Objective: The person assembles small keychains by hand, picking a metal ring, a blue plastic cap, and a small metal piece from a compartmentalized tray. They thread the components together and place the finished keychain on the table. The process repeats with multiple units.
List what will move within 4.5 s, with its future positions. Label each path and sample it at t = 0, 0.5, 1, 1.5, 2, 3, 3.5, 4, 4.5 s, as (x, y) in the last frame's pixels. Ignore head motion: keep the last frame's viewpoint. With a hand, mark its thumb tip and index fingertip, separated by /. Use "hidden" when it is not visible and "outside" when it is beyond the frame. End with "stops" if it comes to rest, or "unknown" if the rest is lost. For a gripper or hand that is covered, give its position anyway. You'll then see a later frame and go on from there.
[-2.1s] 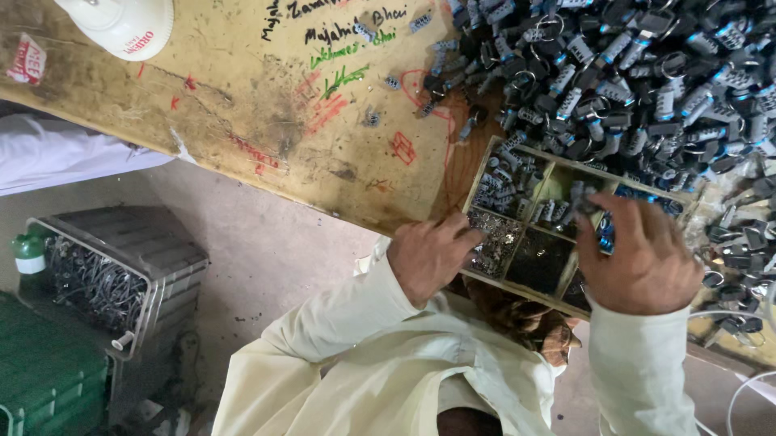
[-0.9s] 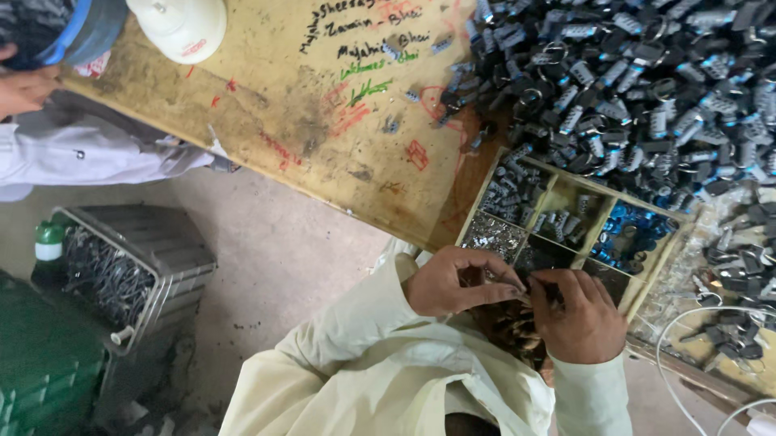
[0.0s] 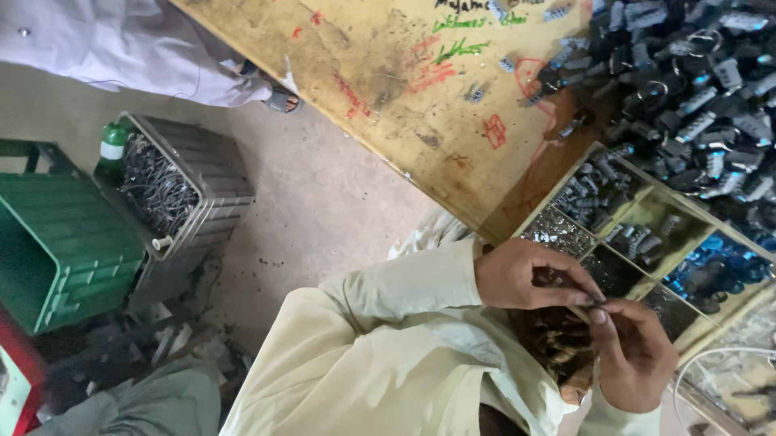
small metal piece: (597, 304) (590, 312) (582, 314) (581, 320) (588, 317) (619, 331) (623, 324) (619, 319) (623, 317)
left hand: (581, 304)/(591, 295) (569, 314)/(581, 307) (564, 325)/(577, 314) (561, 331)/(574, 319) (569, 329)/(582, 314) (596, 330)/(607, 327) (606, 315)/(614, 332) (600, 315)/(612, 319) (601, 314)/(612, 320)
right hand: (599, 317)/(605, 311) (597, 324)/(600, 318) (583, 323)/(592, 314) (582, 326)/(593, 324) (619, 330)/(627, 315) (627, 344)/(641, 342) (617, 335)/(638, 338) (621, 332)/(636, 335) (622, 327)/(635, 337)

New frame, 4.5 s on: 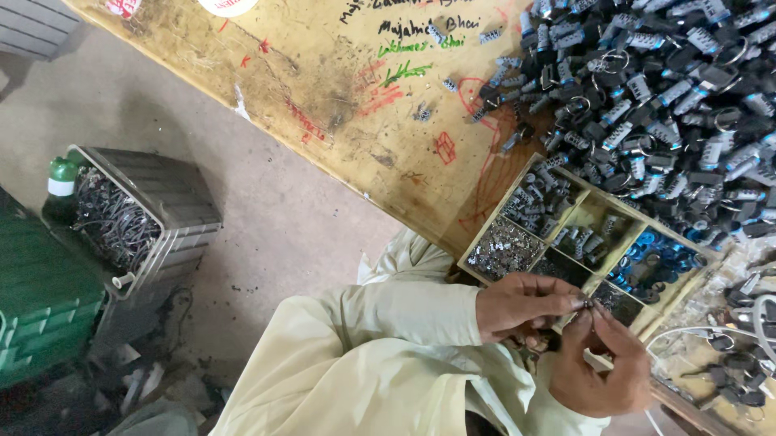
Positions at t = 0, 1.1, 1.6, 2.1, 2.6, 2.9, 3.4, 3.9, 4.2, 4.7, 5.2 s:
grey slotted lock cylinder: hidden hidden hidden (570, 313) (563, 311) (560, 299) (555, 299) (572, 329) (557, 297) (592, 324) (591, 314)
small metal piece: (588, 303) (556, 278) (562, 291) (571, 302) hidden hidden hidden hidden hidden hidden hidden
left hand: (568, 302)/(579, 306) (551, 281)/(555, 274) (555, 295)/(562, 284) (561, 302)/(558, 290) (545, 313)/(544, 297) (546, 307)/(544, 287) (541, 305)/(538, 288) (557, 324)/(580, 317) (542, 310)/(561, 295) (573, 330)/(600, 314) (570, 319)/(601, 300)
right hand: (588, 312)/(600, 320) (603, 262)/(617, 257) (595, 265)/(616, 251) (587, 324)/(599, 319) (564, 317)/(580, 304) (571, 318)/(580, 302) (569, 315)/(580, 301) (559, 339)/(580, 334) (647, 294)/(655, 287) (595, 333)/(618, 325) (585, 335)/(590, 324)

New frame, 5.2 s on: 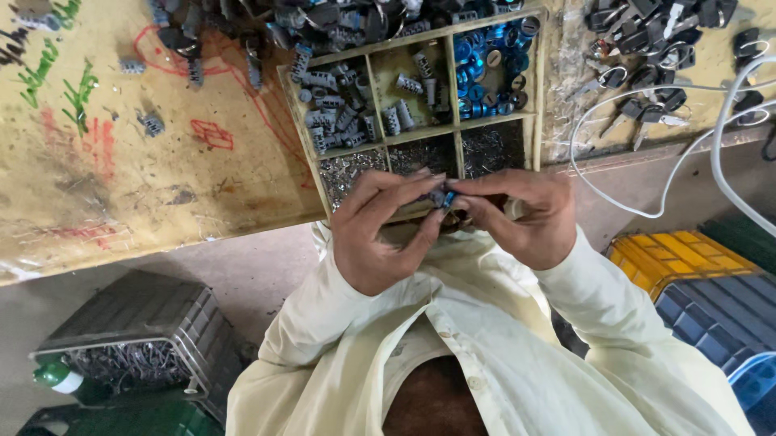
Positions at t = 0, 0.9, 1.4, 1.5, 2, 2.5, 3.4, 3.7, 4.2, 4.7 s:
grey slotted lock cylinder: (438, 196) hidden hidden hidden (424, 289) hidden hidden hidden hidden hidden
round blue cap: (449, 200) (446, 214) (425, 211) (423, 210) hidden hidden hidden hidden hidden hidden
black-headed keys on a ring: hidden (614, 144) (481, 212) (465, 213) (436, 285) hidden hidden hidden hidden hidden
small metal piece: hidden hidden hidden hidden hidden hidden (377, 212) (399, 208) (417, 207) (415, 217)
left hand: (430, 215)/(429, 179) (441, 225)/(445, 201) (415, 225)/(418, 199) (418, 229)/(420, 204) (404, 294)/(413, 236) (371, 202)/(362, 189) (370, 222)/(368, 205) (385, 207)/(380, 190) (401, 217)/(408, 199) (400, 223)/(406, 207)
right hand: (465, 201)/(459, 187) (581, 147)/(611, 122) (498, 217)/(499, 206) (491, 219)/(489, 210) (451, 276)/(420, 273) (433, 196)/(423, 181) (423, 216)/(416, 203) (437, 212)/(434, 200) (443, 208)/(438, 200) (430, 225)/(427, 214)

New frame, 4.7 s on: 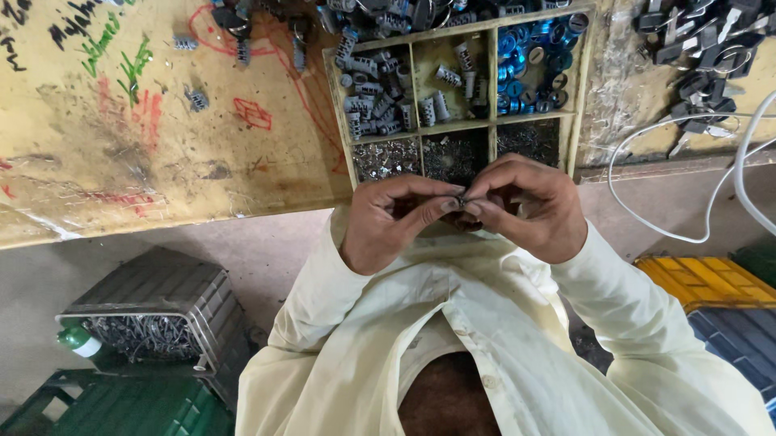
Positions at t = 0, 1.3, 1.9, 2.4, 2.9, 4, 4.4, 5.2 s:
grey slotted lock cylinder: (449, 75) (449, 75) (449, 75) (449, 75) (449, 75) (449, 75) (452, 120) (459, 205)
small metal piece: (461, 199) (450, 209) (480, 180) (476, 179) (460, 193) (555, 182) (419, 189) hidden
left hand: (445, 204)/(453, 189) (444, 227)/(448, 201) (464, 187)/(480, 183) (461, 181)/(473, 184) (450, 196)/(462, 188) (546, 192)/(547, 178) (417, 192)/(412, 177) (449, 217)/(431, 200)
right hand: (476, 208)/(474, 196) (509, 170)/(515, 164) (493, 194)/(502, 188) (484, 191)/(500, 183) (468, 205)/(483, 198) (559, 207)/(575, 180) (451, 87)/(453, 65) (468, 206)/(463, 187)

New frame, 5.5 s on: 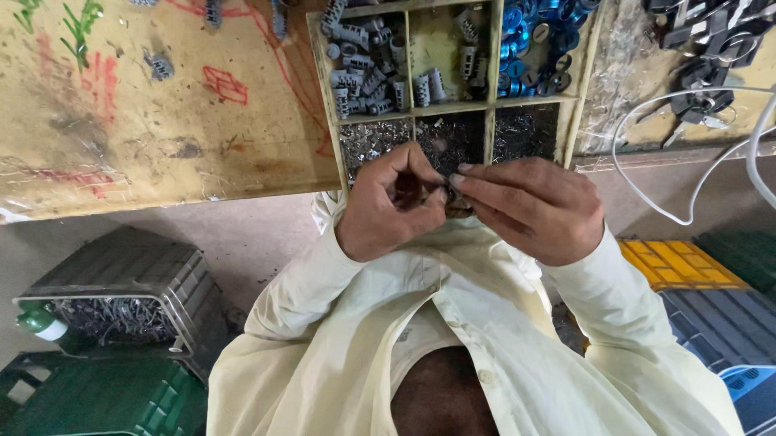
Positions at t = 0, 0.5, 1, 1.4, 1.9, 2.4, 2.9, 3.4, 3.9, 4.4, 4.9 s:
grey slotted lock cylinder: (449, 188) (442, 189) (436, 189) (450, 180) (480, 186) (470, 180) (457, 192) (445, 204) (433, 215) hidden hidden
round blue cap: hidden hidden hidden hidden (503, 168) (490, 182) (499, 230) (492, 202) (449, 217) hidden hidden
black-headed keys on a ring: hidden hidden hidden hidden hidden hidden hidden (608, 192) (468, 218) hidden hidden
left hand: (449, 204)/(430, 187) (450, 193)/(439, 171) (438, 206)/(449, 175) (450, 198)/(457, 163) (476, 197)/(496, 167) (472, 194)/(481, 156) (484, 249)/(495, 214) (480, 215)/(493, 187) (447, 231)/(453, 206) (399, 179)/(392, 160) (392, 181)/(390, 168)
right hand: (470, 195)/(462, 175) (470, 184)/(466, 169) (475, 195)/(482, 176) (545, 85)/(561, 61) (505, 180)/(524, 159) (504, 184)/(512, 167) (546, 188)/(537, 182) (614, 186)/(618, 169) (492, 238)/(472, 219) (467, 160)/(465, 139) (455, 178)/(462, 163)

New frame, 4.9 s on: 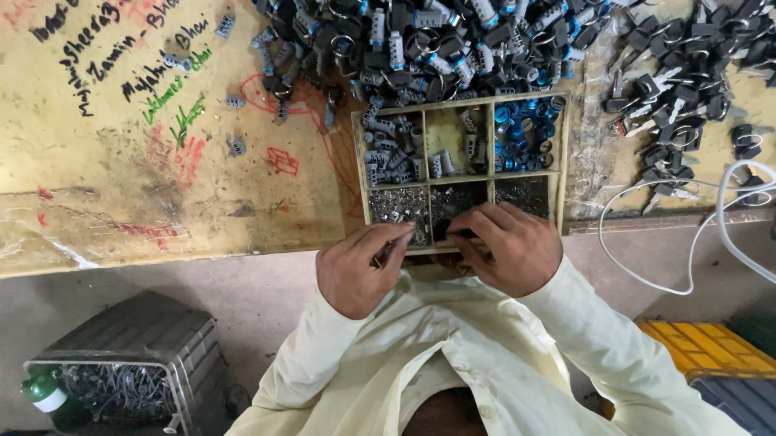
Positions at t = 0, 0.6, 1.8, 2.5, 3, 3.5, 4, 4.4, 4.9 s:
grey slotted lock cylinder: (434, 166) (434, 166) (434, 166) (434, 166) (434, 166) (434, 166) (434, 166) (453, 209) (475, 261)
small metal piece: hidden (469, 239) (454, 242) (474, 259) (494, 249) (475, 254) (412, 244) (411, 241) (462, 255)
left hand: (406, 237)/(405, 226) (446, 240)/(455, 226) (447, 258)/(448, 241) (464, 266)/(466, 253) (478, 251)/(491, 255) (465, 263)/(466, 253) (404, 263)/(407, 246) (401, 249)/(403, 240) (451, 263)/(445, 255)
right hand: (456, 237)/(461, 225) (482, 246)/(483, 234) (477, 239)/(483, 227) (520, 224)/(525, 224) (497, 254)/(515, 250) (480, 260)/(492, 255) (435, 259)/(421, 248) (436, 174)/(435, 161) (479, 266)/(481, 249)

